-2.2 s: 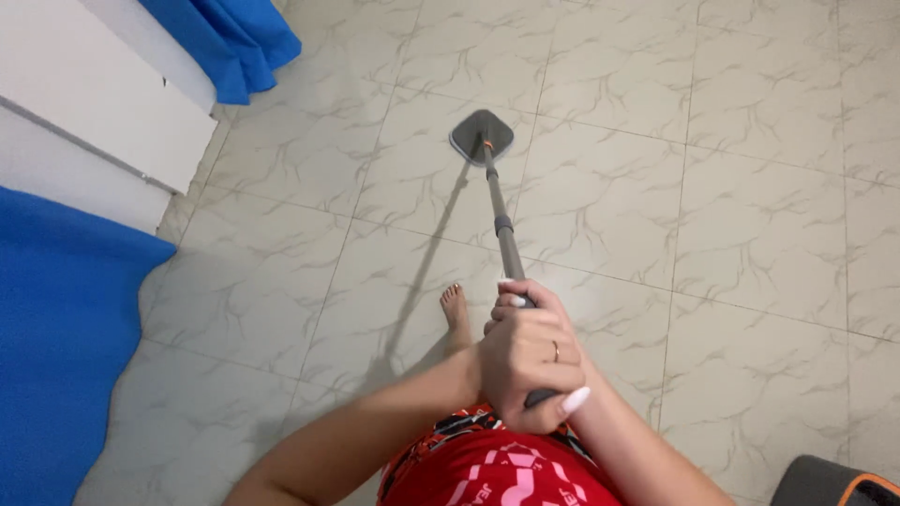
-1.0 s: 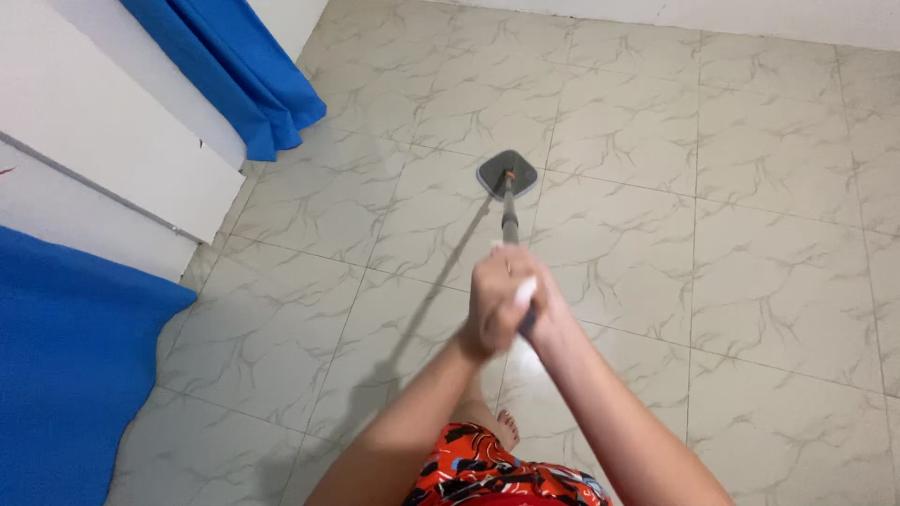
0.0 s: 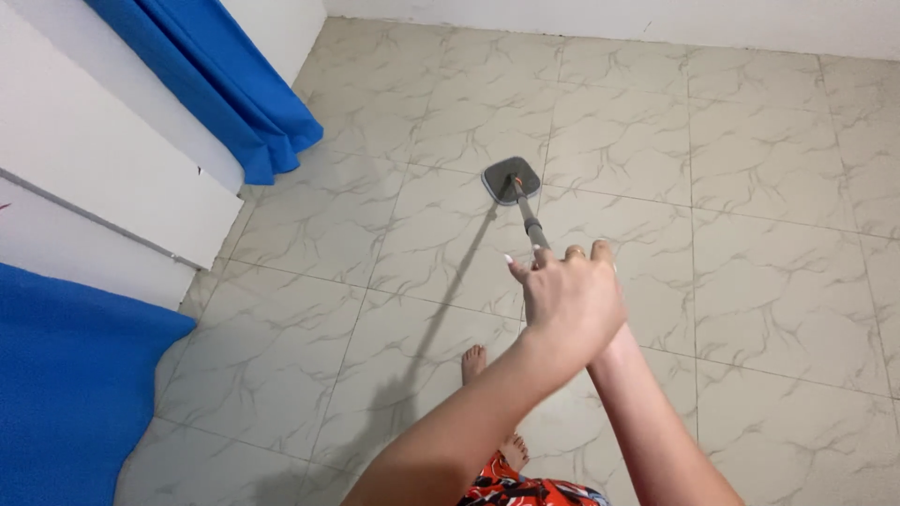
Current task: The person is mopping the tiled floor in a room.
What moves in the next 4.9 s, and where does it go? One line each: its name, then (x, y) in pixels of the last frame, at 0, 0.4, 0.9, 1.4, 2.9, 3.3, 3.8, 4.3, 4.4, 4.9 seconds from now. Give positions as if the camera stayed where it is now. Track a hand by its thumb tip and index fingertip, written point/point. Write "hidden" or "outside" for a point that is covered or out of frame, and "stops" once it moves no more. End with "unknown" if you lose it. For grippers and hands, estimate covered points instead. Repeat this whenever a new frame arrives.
gray flat mop: (532, 225) (535, 182) (555, 170) (583, 114) (572, 79) (586, 82) (580, 110) (569, 145) (571, 146) (552, 191)
left hand: (604, 285)/(591, 256) (583, 223)/(575, 220) (614, 243)/(600, 247) (654, 161)/(634, 181) (612, 140)/(602, 151) (606, 119)/(595, 103) (595, 144)/(598, 157) (591, 170)/(586, 185) (589, 171)/(583, 183) (596, 239)/(599, 250)
right hand: (508, 315)/(512, 275) (562, 243)/(543, 243) (599, 241)/(581, 237) (646, 180)/(620, 193) (578, 142)/(579, 144) (594, 113)/(592, 116) (591, 155)/(585, 161) (590, 172)/(588, 175) (585, 172)/(583, 174) (582, 241)/(593, 255)

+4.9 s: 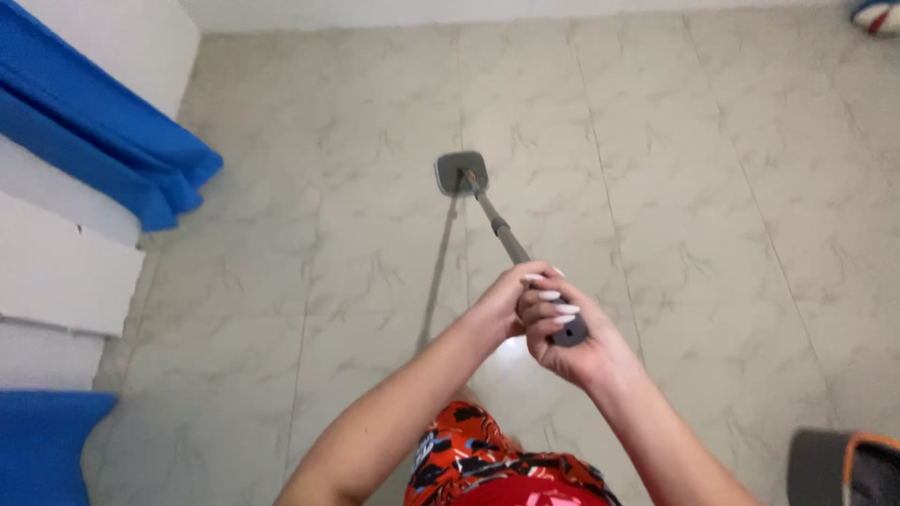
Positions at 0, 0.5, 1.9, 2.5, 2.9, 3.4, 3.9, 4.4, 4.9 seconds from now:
gray flat mop: (501, 228) (497, 214) (534, 248) (526, 235) (516, 223) (534, 220) (542, 173) (538, 229) (524, 203)
left hand: (551, 265)/(555, 276) (513, 252)/(517, 255) (562, 289)/(562, 298) (545, 277)/(546, 284) (526, 265)/(544, 275) (555, 247)/(558, 258) (556, 193)/(569, 200) (563, 255)/(566, 258) (561, 249)/(560, 245)
right hand: (538, 276)/(551, 289) (507, 258)/(511, 268) (551, 308)/(554, 317) (536, 314)/(537, 310) (514, 269)/(518, 258) (563, 273)/(565, 256) (571, 208)/(557, 195) (574, 298)/(579, 292) (553, 256)/(542, 253)

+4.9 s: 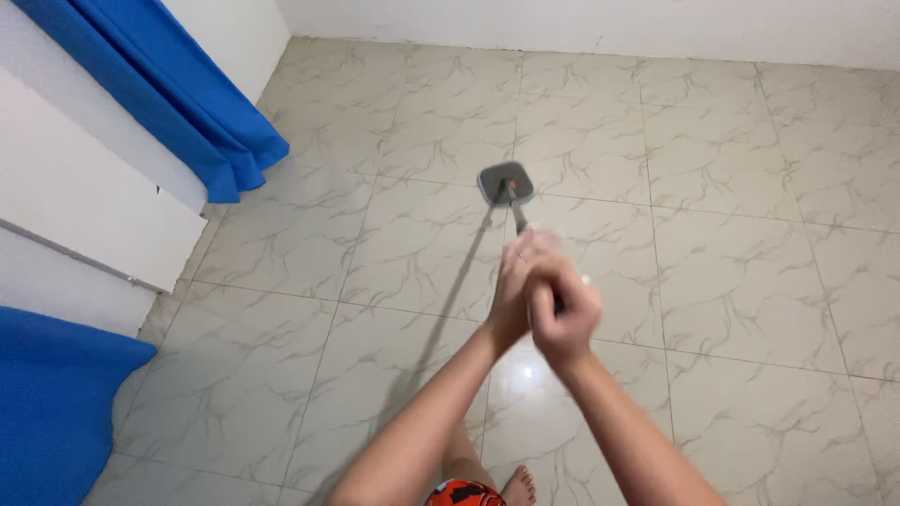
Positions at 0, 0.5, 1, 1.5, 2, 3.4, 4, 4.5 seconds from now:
gray flat mop: (520, 224) (535, 224) (528, 290) (552, 283) (566, 229) (544, 203) (570, 158) (570, 102)
left hand: (556, 275)/(555, 270) (565, 282)/(560, 277) (570, 352)/(556, 356) (603, 354)/(598, 343) (588, 284)/(593, 275) (578, 256)/(580, 248) (621, 210)/(614, 199) (617, 152)/(620, 132)
right hand: (543, 283)/(533, 279) (551, 276)/(538, 277) (567, 407)/(544, 410) (614, 368)/(584, 364) (606, 288)/(586, 279) (585, 250)/(563, 247) (653, 187)/(617, 192) (647, 88)/(613, 110)

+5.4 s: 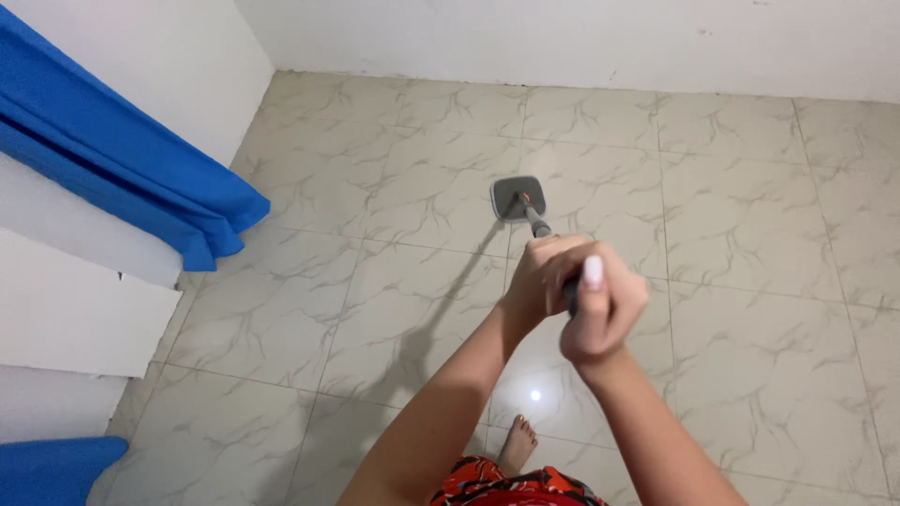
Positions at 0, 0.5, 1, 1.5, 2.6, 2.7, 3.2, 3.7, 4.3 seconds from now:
gray flat mop: (540, 229) (543, 234) (555, 268) (567, 269) (563, 273) (572, 285) (521, 299) (492, 268) (529, 286)
left hand: (595, 275)/(576, 269) (603, 272)/(582, 264) (655, 331)/(647, 316) (641, 315)/(629, 310) (619, 333)/(606, 331) (649, 349)/(641, 345) (581, 350)/(568, 354) (526, 312)/(508, 317) (567, 339)/(555, 333)
right hand: (594, 266)/(563, 277) (611, 286)/(586, 274) (704, 359)/(652, 343) (693, 345)/(649, 340) (626, 380)/(597, 369) (670, 402)/(640, 389) (548, 406)/(545, 401) (471, 358)/(473, 355) (546, 373)/(535, 363)

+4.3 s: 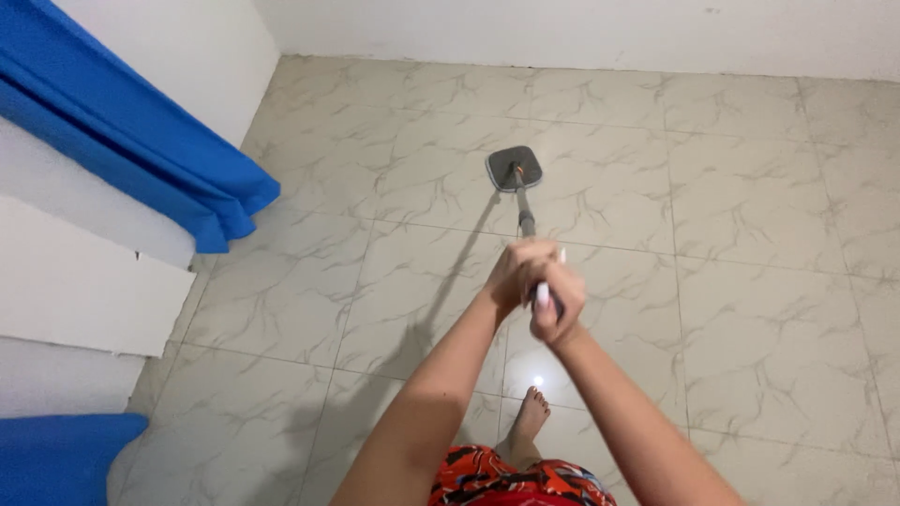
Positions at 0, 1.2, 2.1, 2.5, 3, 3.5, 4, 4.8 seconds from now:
gray flat mop: (526, 221) (545, 323) (548, 288) (554, 231) (644, 260) (614, 280) (551, 234) (387, 273)
left hand: (563, 273)/(551, 268) (581, 390)/(559, 384) (590, 342)/(567, 342) (577, 288)/(571, 287) (737, 338)/(721, 328) (775, 338)/(764, 332) (648, 270)/(639, 268) (490, 283)/(480, 288)
right hand: (546, 291)/(535, 289) (525, 463)/(516, 454) (550, 396)/(544, 403) (567, 318)/(553, 316) (855, 417)/(785, 391) unknown

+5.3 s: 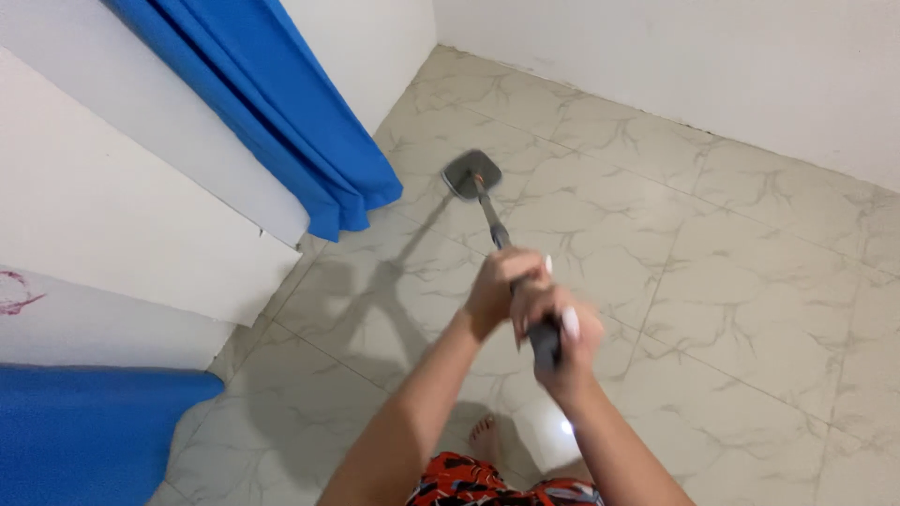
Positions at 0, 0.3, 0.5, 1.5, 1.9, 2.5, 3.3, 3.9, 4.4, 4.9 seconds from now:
gray flat mop: (499, 233) (496, 207) (507, 159) (549, 53) outside outside outside outside (551, 10) (541, 38)
blue curtain: (270, 104) (270, 104) (270, 104) (270, 104) (270, 104) (270, 104) outside outside stops
left hand: (549, 274)/(533, 278) (539, 258)/(521, 266) (546, 203)/(526, 213) (564, 117)/(552, 117) (562, 41)/(544, 44) outside outside (577, 70)/(592, 39) (611, 94)/(595, 79) (592, 87)/(571, 93)
right hand: (574, 322)/(535, 325) (557, 321)/(517, 318) (563, 240)/(522, 243) (572, 105)/(541, 131) outside/(530, 19) outside outside outside/(566, 41) outside/(595, 35) (614, 53)/(580, 80)

